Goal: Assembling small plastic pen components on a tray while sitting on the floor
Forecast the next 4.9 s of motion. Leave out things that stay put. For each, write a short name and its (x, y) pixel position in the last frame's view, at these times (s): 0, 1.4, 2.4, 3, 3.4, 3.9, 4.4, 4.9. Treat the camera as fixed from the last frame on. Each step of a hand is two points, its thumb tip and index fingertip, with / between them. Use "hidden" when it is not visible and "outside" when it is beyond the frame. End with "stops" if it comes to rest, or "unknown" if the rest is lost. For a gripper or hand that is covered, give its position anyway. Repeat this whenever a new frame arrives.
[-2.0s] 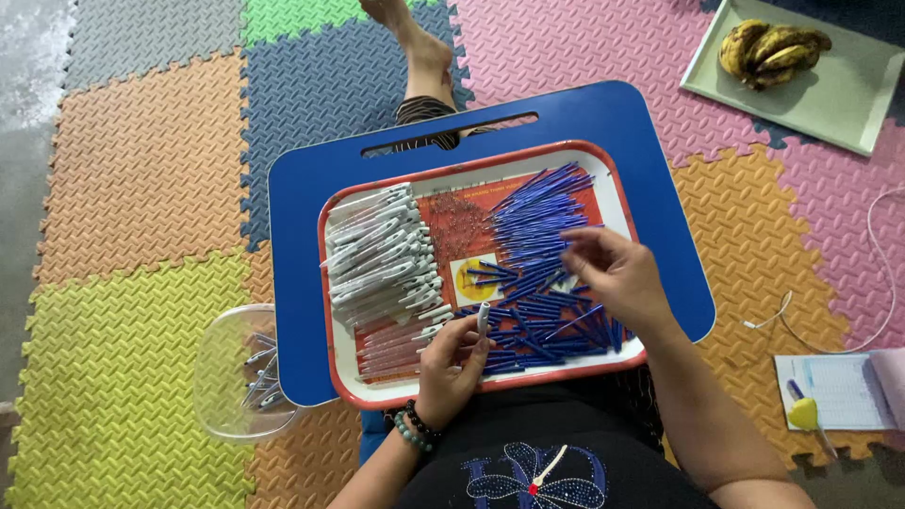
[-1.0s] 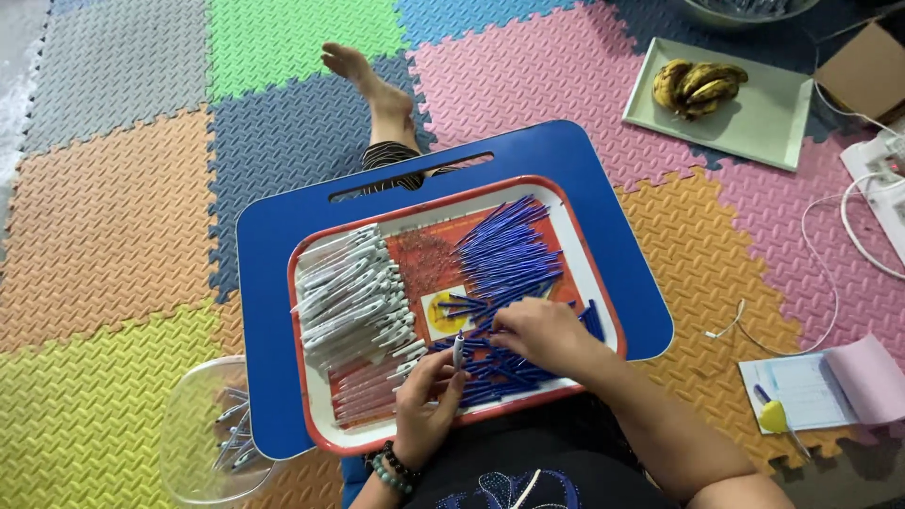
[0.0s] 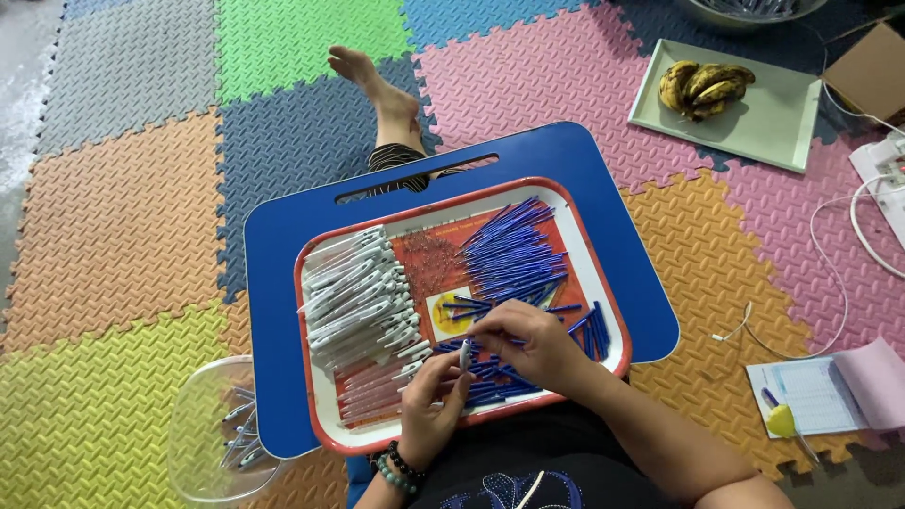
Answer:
clear pen barrel with white clip: (465, 359) (459, 343) (458, 359) (440, 353) (453, 347) (464, 353) (464, 356) (466, 362)
short blue pen plunger: (471, 336) (456, 293) (521, 244) (528, 244) (526, 247) (472, 320) (476, 323) (490, 317)
left hand: (467, 380)/(463, 352) (453, 346)/(453, 316) (457, 356)/(460, 333) (436, 351)/(426, 316) (454, 357)/(449, 329) (464, 364)/(465, 337) (465, 370)/(465, 341) (462, 375)/(465, 349)
right hand: (479, 340)/(469, 331) (458, 287)/(456, 286) (513, 239)/(525, 229) (512, 240)/(525, 233) (508, 248)/(522, 237) (472, 320)/(465, 312) (487, 333)/(477, 322) (484, 337)/(482, 311)

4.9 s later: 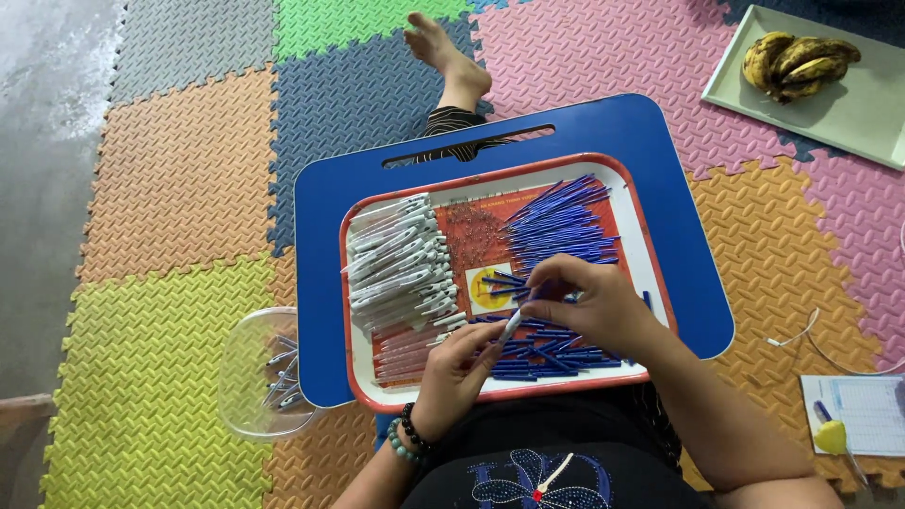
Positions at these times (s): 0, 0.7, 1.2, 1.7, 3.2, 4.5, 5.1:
clear pen barrel with white clip: (505, 336) (499, 338) (494, 341) (492, 348) (490, 342) (489, 339) (379, 297)
short blue pen plunger: (534, 294) (516, 302) (511, 300) (508, 300) hidden hidden hidden
left hand: (499, 349)/(506, 323) (497, 357)/(504, 329) (495, 354)/(502, 327) (493, 356)/(506, 329) (494, 348)/(497, 326) (490, 350)/(499, 329) (376, 326)/(372, 297)
right hand: (526, 313)/(527, 287) (516, 304)/(512, 285) (512, 290)/(498, 288) (511, 300)/(497, 295) (508, 281)/(529, 312) (512, 293)/(510, 297) (512, 298)/(508, 295)

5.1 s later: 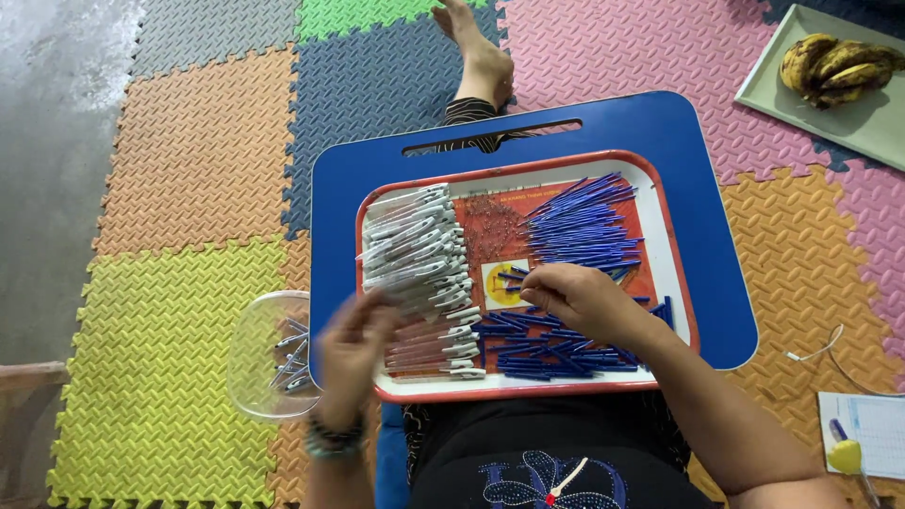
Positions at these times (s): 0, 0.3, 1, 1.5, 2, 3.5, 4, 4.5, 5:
clear pen barrel with white clip: (396, 290) (276, 330) (290, 355) stops
clear pen barrel with white clip: hidden hidden (436, 343) (430, 325) (490, 330) stops
left hand: (391, 319)/(387, 289) (280, 343)/(261, 326) (449, 353)/(450, 337) (439, 329)/(440, 310) (499, 342)/(490, 307) (500, 349)/(480, 312) (504, 351)/(491, 313) stops
right hand: (529, 298)/(525, 293) (529, 291)/(526, 285) (509, 295)/(488, 269) (532, 275)/(535, 268) (509, 270)/(506, 257) (614, 310)/(598, 288) (613, 308)/(614, 294) (610, 302)/(597, 245) (591, 252)/(584, 232)

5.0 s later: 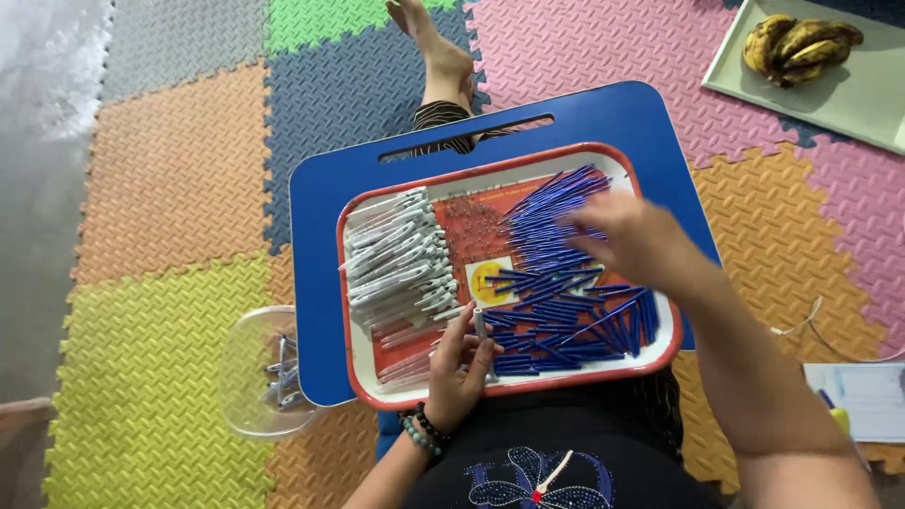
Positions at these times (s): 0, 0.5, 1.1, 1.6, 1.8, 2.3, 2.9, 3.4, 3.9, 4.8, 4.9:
clear pen barrel with white clip: (481, 328) (480, 325) (482, 329) (486, 329) (487, 329) (489, 332) (483, 325) (474, 331) (483, 334) (512, 344) (514, 346)
thin blue ink refill: (594, 324) (593, 325) (615, 159) (513, 275) (500, 294) (491, 305) hidden hidden hidden hidden hidden
short blue pen plunger: hidden hidden hidden hidden hidden hidden (492, 284) (500, 303) (504, 305) (519, 321) (523, 319)
left hand: (490, 346)/(472, 307) (490, 344)/(473, 305) (491, 347)/(478, 309) (492, 348)/(483, 313) (493, 349)/(484, 314) (494, 351)/(487, 315) (491, 345)/(480, 311) (488, 347)/(464, 307) (498, 351)/(478, 312) (516, 366)/(508, 319) (516, 366)/(515, 331)
right hand: (569, 243)/(561, 224) (618, 319)/(613, 309) (632, 183)/(648, 170) (535, 249)/(528, 241) (518, 266)/(509, 256) (493, 288)/(470, 271) (496, 284)/(505, 277) (505, 307)/(499, 295) (519, 301)/(512, 295) (518, 337)/(519, 326) (520, 328)/(517, 315)

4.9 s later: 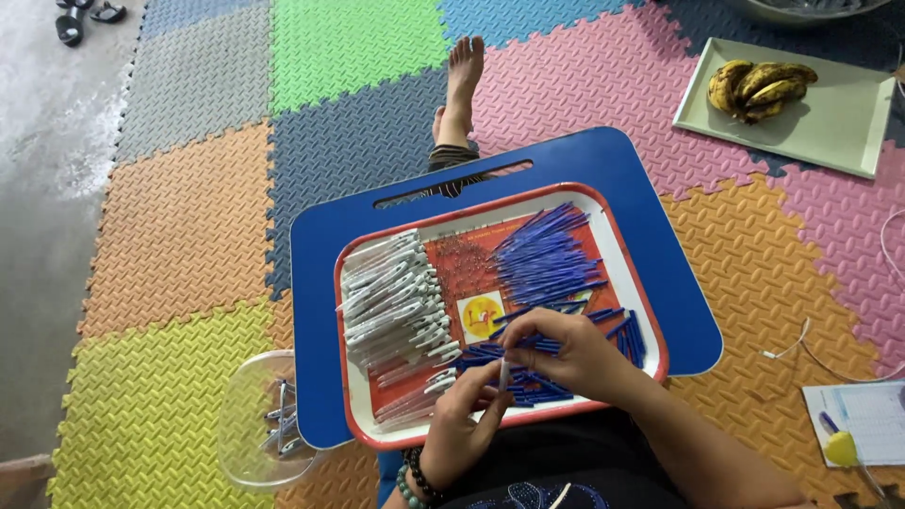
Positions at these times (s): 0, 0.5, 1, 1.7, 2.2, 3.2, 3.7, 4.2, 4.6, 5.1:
clear pen barrel with white clip: (503, 376) (501, 373) (502, 373) (503, 368) (500, 379) (496, 375) (483, 364) (478, 348) stops
short blue pen plunger: (509, 349) (515, 341) (514, 337) (513, 330) (507, 324) (510, 326) (498, 335) hidden hidden hidden
left hand: (508, 397)/(505, 362) (508, 393)/(504, 359) (508, 390)/(505, 355) (506, 388)/(509, 353) (504, 386)/(518, 378) (498, 386)/(507, 363) (484, 382)/(492, 356) (472, 378)/(481, 356) (469, 377)/(487, 367) (474, 383)/(486, 367)
right hand: (507, 358)/(504, 346) (512, 358)/(499, 323) (509, 354)/(495, 305) (512, 339)/(496, 303) (515, 324)/(500, 308) (513, 312)/(499, 306) (499, 338)/(490, 331) (501, 314)/(499, 320) (503, 316)/(492, 314) (496, 310)/(514, 335)

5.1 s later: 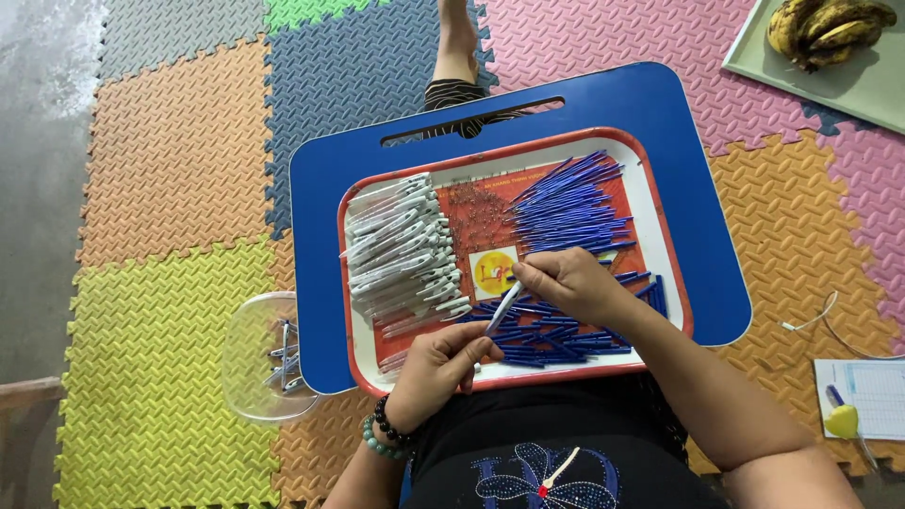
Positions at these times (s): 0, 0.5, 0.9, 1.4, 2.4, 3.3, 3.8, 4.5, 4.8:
clear pen barrel with white clip: (498, 317) (496, 317) (489, 312) (489, 315) (275, 375) hidden hidden hidden hidden
clear pen barrel with white clip: hidden hidden hidden hidden (433, 340) (430, 341) (470, 333) (490, 336) (494, 334)
left hand: (486, 344)/(499, 328) (488, 342)/(497, 324) (480, 336)/(495, 321) (479, 341)/(496, 326) (366, 334)/(363, 317) (435, 351)/(433, 338) (479, 341)/(471, 305) (501, 347)/(491, 316) (505, 349)/(494, 321)
right hand: (516, 270)/(533, 297) (510, 263)/(531, 298) (507, 266)/(516, 284) (515, 275)/(504, 277) (478, 277)/(477, 274) (495, 283)/(488, 276) (493, 305)/(487, 296) (493, 327)/(490, 318) (543, 270)/(528, 251)

